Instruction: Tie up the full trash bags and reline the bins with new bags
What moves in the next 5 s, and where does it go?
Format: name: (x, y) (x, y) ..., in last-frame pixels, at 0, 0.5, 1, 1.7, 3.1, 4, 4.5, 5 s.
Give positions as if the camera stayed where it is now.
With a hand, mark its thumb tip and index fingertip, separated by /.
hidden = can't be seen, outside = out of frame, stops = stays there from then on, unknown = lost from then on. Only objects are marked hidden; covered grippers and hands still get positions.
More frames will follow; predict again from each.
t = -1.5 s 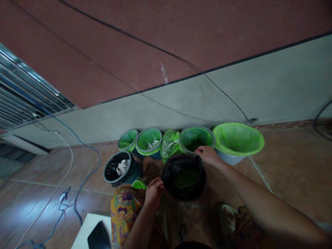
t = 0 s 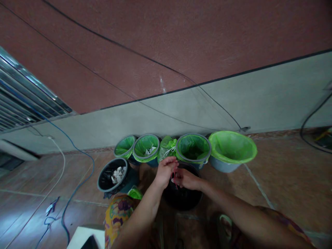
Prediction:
left hand: (177, 163)/(175, 159) (182, 177)/(184, 180) (174, 173)/(174, 177) (182, 176)/(183, 179) (176, 180)/(180, 177) (174, 177)/(178, 178) (172, 179)/(176, 179) (176, 178)/(178, 179)
right hand: (173, 180)/(172, 179) (176, 163)/(176, 169) (191, 190)/(192, 186) (183, 182)/(183, 186) (182, 175)/(175, 177) (179, 172)/(175, 171) (181, 166)/(179, 170) (181, 159)/(181, 162)

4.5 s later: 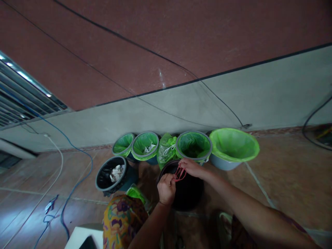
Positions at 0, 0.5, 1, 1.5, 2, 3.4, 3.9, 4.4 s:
left hand: (172, 179)/(176, 178) (176, 178)/(178, 179) (171, 183)/(170, 189) (168, 175)/(168, 180) (167, 163)/(168, 164) (185, 178)/(187, 183) (181, 174)/(180, 182) unknown
right hand: (181, 166)/(179, 169) (181, 158)/(181, 162) (182, 168)/(182, 171) (181, 177)/(180, 172) (173, 172)/(175, 179) (177, 175)/(182, 179) (181, 178)/(176, 177) (186, 177)/(184, 178)

